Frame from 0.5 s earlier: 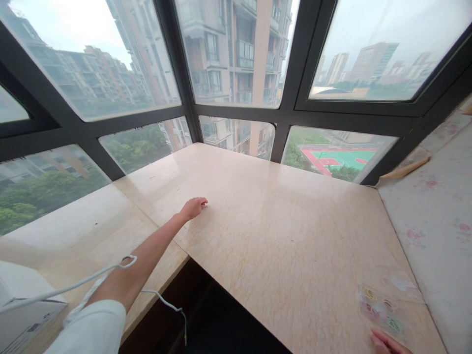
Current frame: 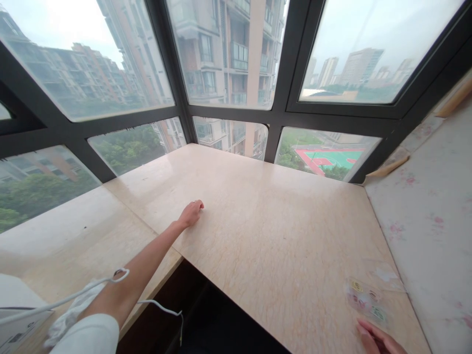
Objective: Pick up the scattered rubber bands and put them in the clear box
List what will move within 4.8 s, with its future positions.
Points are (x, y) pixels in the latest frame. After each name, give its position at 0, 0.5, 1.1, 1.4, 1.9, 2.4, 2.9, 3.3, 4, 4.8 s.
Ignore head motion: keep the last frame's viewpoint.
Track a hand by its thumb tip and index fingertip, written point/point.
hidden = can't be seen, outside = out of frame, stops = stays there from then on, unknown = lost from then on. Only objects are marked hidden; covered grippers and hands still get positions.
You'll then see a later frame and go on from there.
clear lid with white label: (382, 274) (382, 274) (382, 274) (382, 274) (382, 274) (382, 274) (382, 274) (382, 274) (378, 268) (394, 298)
left hand: (198, 212)/(203, 210) (231, 217)/(234, 216) (329, 274)/(333, 274) (362, 297)/(375, 294) (377, 298)/(385, 302) (318, 263)/(321, 265) (286, 256)/(289, 258) (286, 254)/(288, 256) (285, 254)/(288, 256) (316, 276)/(315, 259)

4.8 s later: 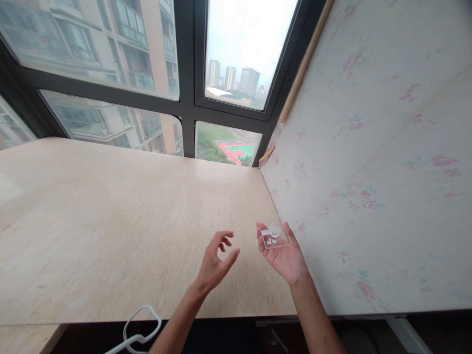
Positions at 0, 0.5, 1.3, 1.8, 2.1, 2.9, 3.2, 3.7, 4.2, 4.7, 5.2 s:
clear lid with white label: (274, 237) (269, 271) (269, 255) (276, 249) (273, 244) (268, 241) stops
left hand: (235, 248)/(233, 235) (266, 285)/(283, 246) (273, 271)/(265, 234) (266, 264)/(268, 234) (269, 258)/(266, 231) (266, 254)/(265, 232) stops
right hand: (282, 221)/(263, 225) (268, 245)/(254, 257) (274, 268)/(276, 239) (283, 260)/(286, 234) (281, 252)/(282, 232) (276, 249)/(277, 234) stops

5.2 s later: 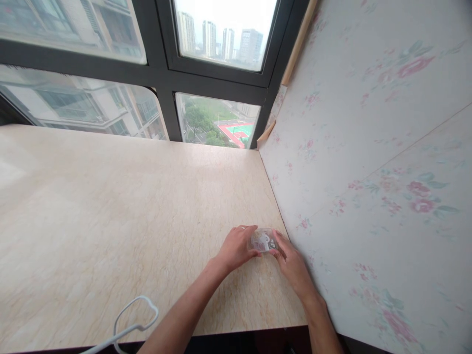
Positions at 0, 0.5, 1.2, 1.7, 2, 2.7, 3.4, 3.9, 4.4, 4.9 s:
left hand: (261, 253)/(259, 228) (259, 252)/(258, 228) (257, 256)/(253, 224) (187, 246)/(192, 238) (173, 254)/(180, 252) (176, 258)/(183, 257) (176, 258)/(183, 257) (176, 258)/(183, 256) (176, 258)/(183, 255) (177, 261)/(185, 259)
right hand: (272, 248)/(271, 229) (271, 249)/(271, 231) (269, 249)/(274, 230) (234, 253)/(228, 264) (183, 263)/(198, 280) (187, 266)/(197, 284) (186, 267)/(198, 284) (186, 267)/(198, 284) stops

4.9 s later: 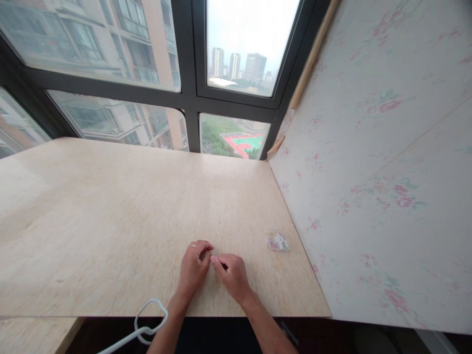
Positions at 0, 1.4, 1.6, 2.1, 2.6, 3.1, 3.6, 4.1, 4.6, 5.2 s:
clear plastic box: (277, 242) (277, 242) (277, 242) (277, 242) (277, 242) (277, 242) (277, 242) (277, 242) (277, 242) (273, 230)
clear lid with white label: (278, 240) (278, 240) (278, 240) (278, 240) (278, 240) (278, 240) (278, 240) (278, 240) (278, 240) (272, 228)
bunch of colorful rubber bands: (277, 243) (277, 243) (277, 243) (277, 243) (277, 243) (277, 243) (277, 243) (277, 243) (277, 243) (273, 232)
right hand: (215, 257)/(224, 273) (217, 259)/(225, 276) (217, 258)/(225, 275) (217, 258)/(224, 277) (218, 260)/(226, 277) (218, 261)/(227, 278) (216, 262)/(226, 278) (250, 256)/(247, 252) (283, 252)/(280, 222) (275, 239)/(277, 226)

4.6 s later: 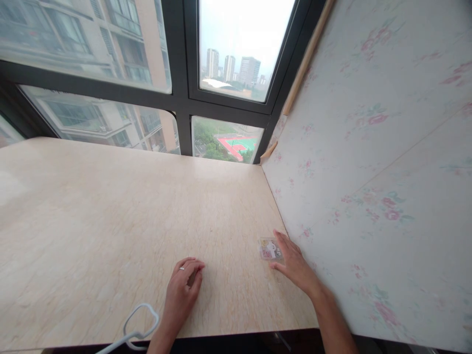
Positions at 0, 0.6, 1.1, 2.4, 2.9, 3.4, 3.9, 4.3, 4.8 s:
clear plastic box: (271, 250) (266, 239) (208, 257) (208, 261) (212, 261) (216, 261) (215, 264) (210, 265) (189, 261)
clear lid with white label: (271, 248) (265, 237) (209, 255) (208, 259) (213, 259) (218, 259) (219, 260) (228, 251) (230, 254)
bunch of colorful rubber bands: (270, 251) (266, 241) (208, 258) (209, 263) (213, 263) (217, 262) (216, 265) (211, 264) (189, 260)
left hand: (199, 270)/(204, 268) (200, 271)/(205, 269) (200, 275)/(194, 253) (206, 260)/(203, 242) (211, 264)/(209, 243) (214, 264)/(213, 241) (212, 267)/(213, 244) (199, 262)/(204, 244) (173, 260)/(184, 246)
right hand: (275, 261)/(272, 231) (267, 249)/(270, 235) (210, 266)/(212, 248) (219, 260)/(213, 257) (216, 268)/(214, 246) (220, 270)/(217, 249) (223, 268)/(219, 249) (232, 247)/(223, 242) (236, 248)/(230, 241)

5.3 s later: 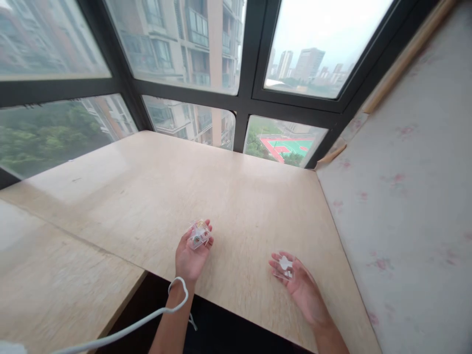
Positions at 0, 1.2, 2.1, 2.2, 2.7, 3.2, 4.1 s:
clear plastic box: (198, 235) (134, 204) (271, 246) (284, 256) (316, 273) (315, 268) hidden
clear lid with white label: (285, 266) (284, 270) (321, 281) (337, 282) (345, 258) (333, 243) (325, 250)
bunch of colorful rubber bands: (199, 235) (160, 214) stops
left hand: (194, 229)/(200, 223) (137, 195)/(142, 197) (276, 257)/(268, 226) (292, 270)/(285, 238) (322, 291)/(315, 258) (316, 284)/(316, 254) (252, 238)/(250, 220)
right hand: (296, 262)/(282, 254) (294, 264)/(280, 258) (332, 283)/(315, 268) (346, 286)/(332, 269) (357, 256)/(345, 249) (338, 240)/(323, 234) (296, 251)/(287, 242)

